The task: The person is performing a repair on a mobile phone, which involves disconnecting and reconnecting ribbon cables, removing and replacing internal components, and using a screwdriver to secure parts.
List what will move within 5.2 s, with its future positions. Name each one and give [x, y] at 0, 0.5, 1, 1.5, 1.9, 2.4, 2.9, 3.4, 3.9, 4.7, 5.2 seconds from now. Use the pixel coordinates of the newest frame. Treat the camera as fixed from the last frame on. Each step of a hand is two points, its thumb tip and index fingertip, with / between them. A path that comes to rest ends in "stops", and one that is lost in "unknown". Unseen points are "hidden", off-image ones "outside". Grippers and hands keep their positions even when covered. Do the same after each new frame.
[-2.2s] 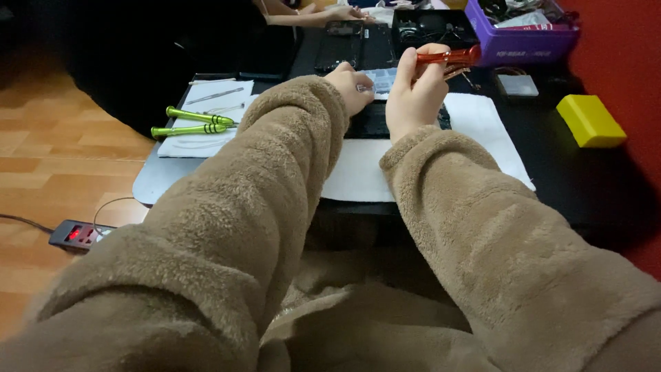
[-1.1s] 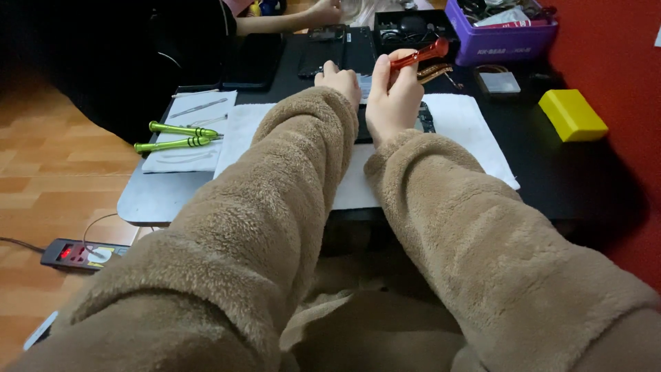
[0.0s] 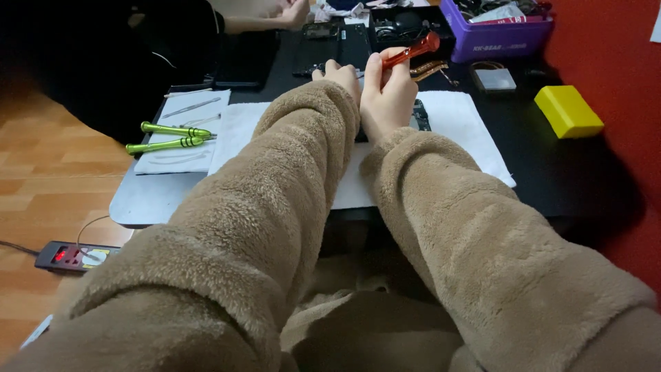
red screwdriver: [404, 55] [403, 56] [401, 57] [401, 57] [401, 56] [406, 55] [399, 49] [365, 60] [366, 58] [357, 59] [343, 58]
left hand: [355, 81]/[354, 78] [360, 86]/[350, 84] [365, 87]/[350, 87] [369, 75]/[356, 83] [366, 79]/[352, 83] [359, 78]/[361, 88] [314, 84]/[321, 84] [317, 100]/[318, 96] [321, 108]/[319, 93] [321, 111]/[321, 96] [303, 107]/[321, 96]
right hand: [376, 56]/[375, 60] [375, 55]/[374, 59] [374, 56]/[374, 61] [373, 57]/[373, 62] [374, 56]/[373, 62] [380, 53]/[379, 56] [375, 49]/[371, 56] [338, 62]/[338, 73] [340, 61]/[341, 72] [331, 65]/[335, 78] [317, 74]/[327, 81]

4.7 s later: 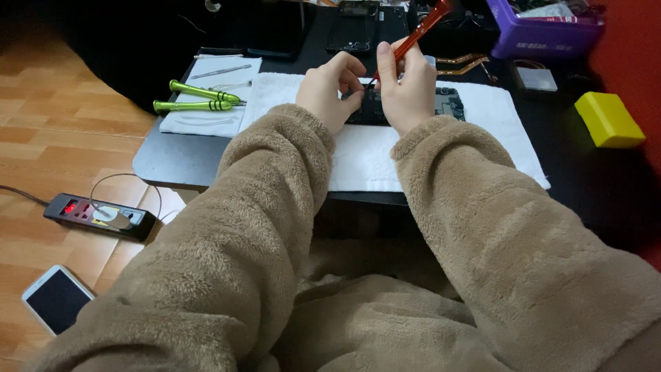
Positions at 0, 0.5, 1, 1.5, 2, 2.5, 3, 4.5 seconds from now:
red screwdriver: [410, 41] [396, 39] [384, 45] [379, 44] [389, 51] [369, 39] [377, 39] [364, 41]
left hand: [359, 94]/[362, 77] [345, 86]/[364, 77] [338, 81]/[360, 76] [338, 84]/[358, 79] [372, 88]/[371, 80] [363, 82]/[370, 77] [367, 86]/[365, 69] [362, 79]/[375, 70]
right hand: [382, 45]/[382, 60] [367, 53]/[373, 61] [359, 58]/[366, 65] [354, 62]/[365, 68] [348, 63]/[372, 75] [364, 55]/[367, 64] [356, 60]/[369, 61] [372, 56]/[359, 46]

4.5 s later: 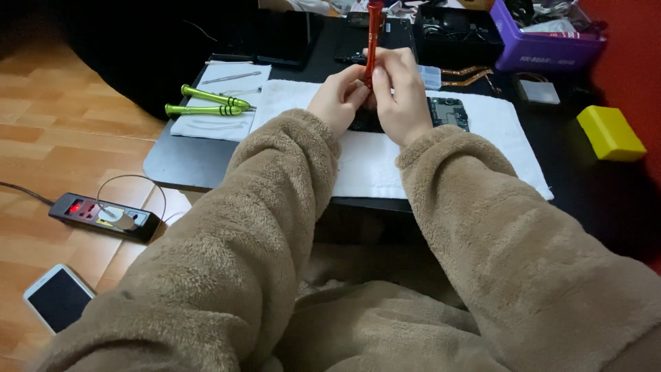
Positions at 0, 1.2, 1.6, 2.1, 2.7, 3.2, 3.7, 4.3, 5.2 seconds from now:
red screwdriver: [372, 52] [374, 52] [391, 52] [385, 50] [380, 54] [372, 52] [383, 52] [393, 53] [402, 52]
left hand: [368, 88]/[382, 79] [369, 87]/[382, 83] [372, 92]/[384, 82] [374, 87]/[384, 88] [380, 101]/[371, 83] [369, 86]/[381, 82] [373, 99]/[373, 81] [354, 100]/[371, 78] [353, 108]/[369, 80]
right hand: [380, 66]/[367, 57] [379, 64]/[372, 62] [372, 66]/[383, 72] [375, 64]/[369, 64] [365, 69]/[378, 77] [375, 68]/[366, 58] [367, 68]/[375, 69] [376, 63]/[383, 71] [381, 62]/[382, 69]

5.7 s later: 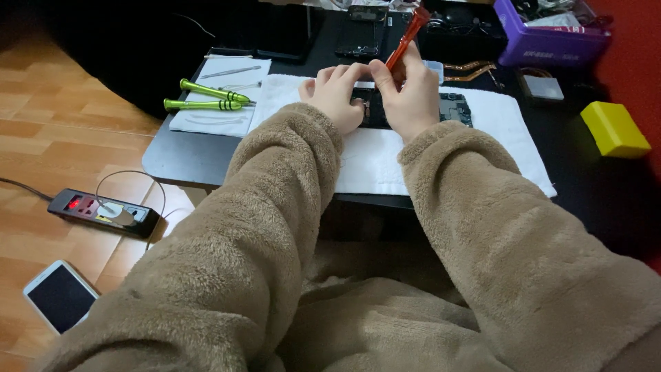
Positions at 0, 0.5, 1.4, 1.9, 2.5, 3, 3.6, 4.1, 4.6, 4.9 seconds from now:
red screwdriver: [400, 50] [429, 48] [455, 53] [447, 58] [502, 129] stops
short orange and silver flex cable: [496, 80] [496, 80] [496, 80] [496, 80] [496, 80] [496, 80] [493, 81] [499, 70] [433, 119] [431, 118]
left hand: [354, 104]/[372, 78] [352, 90]/[374, 74] [362, 97]/[374, 72] [366, 93]/[377, 87] [397, 131]/[380, 75] [393, 130]/[383, 78] [395, 129]/[385, 82] [383, 108]/[385, 85] [381, 107]/[382, 92] [380, 107]/[383, 94]
right hand: [373, 60]/[384, 62] [397, 44]/[404, 61] [425, 41]/[428, 46] [422, 40]/[412, 44] [522, 118]/[486, 101] [506, 86]/[501, 86] [494, 88]/[495, 86] [498, 74]/[496, 77] [437, 124]/[438, 128] [438, 123]/[440, 127]

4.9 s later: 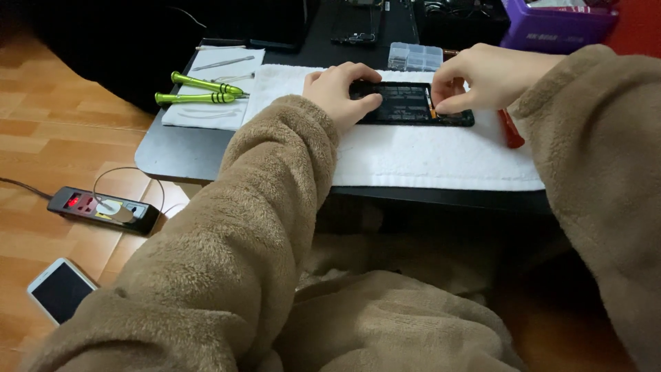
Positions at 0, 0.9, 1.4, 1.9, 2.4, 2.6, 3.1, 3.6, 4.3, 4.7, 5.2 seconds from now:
long orange ribbon cable: [473, 60] [473, 60] [473, 60] [473, 60] [473, 60] [473, 60] [473, 60] [473, 60] [437, 64] [445, 34] [393, 44]
left hand: [379, 95]/[381, 82] [379, 96]/[381, 85] [378, 96]/[380, 86] [378, 96]/[382, 86] [378, 96]/[381, 86] [378, 96]/[381, 86] [378, 95]/[382, 86] [342, 74]/[359, 59] [342, 76]/[360, 61] [349, 77]/[362, 64] [387, 78]/[380, 89]
right hand: [439, 110]/[441, 115] [438, 109]/[447, 111] [436, 109]/[445, 110] [438, 106]/[446, 109] [437, 111]/[447, 106] [438, 109]/[450, 108] [438, 108]/[444, 108] [459, 63]/[452, 59] [448, 62]/[449, 60] [462, 12]/[455, 3] [434, 23]/[431, 17]

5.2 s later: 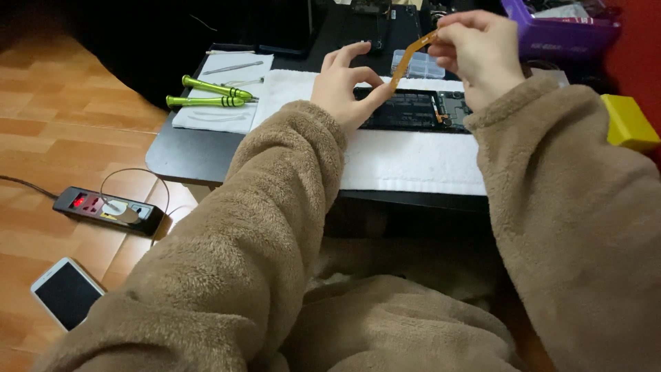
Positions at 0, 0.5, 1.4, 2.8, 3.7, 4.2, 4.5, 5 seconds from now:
long orange ribbon cable: [410, 51] [405, 85] [410, 95] stops
left hand: [393, 84]/[385, 94] [378, 99]/[376, 111] [388, 104]/[380, 122] [390, 105]/[381, 122] [385, 106]/[373, 114] [384, 106]/[373, 115] [386, 108]/[373, 117] [387, 103]/[376, 113]
right hand: [440, 31]/[436, 25] [434, 83]/[434, 87] [447, 94]/[443, 96] [437, 99]/[443, 101] [437, 102]/[443, 102] [436, 95]/[445, 102] stops

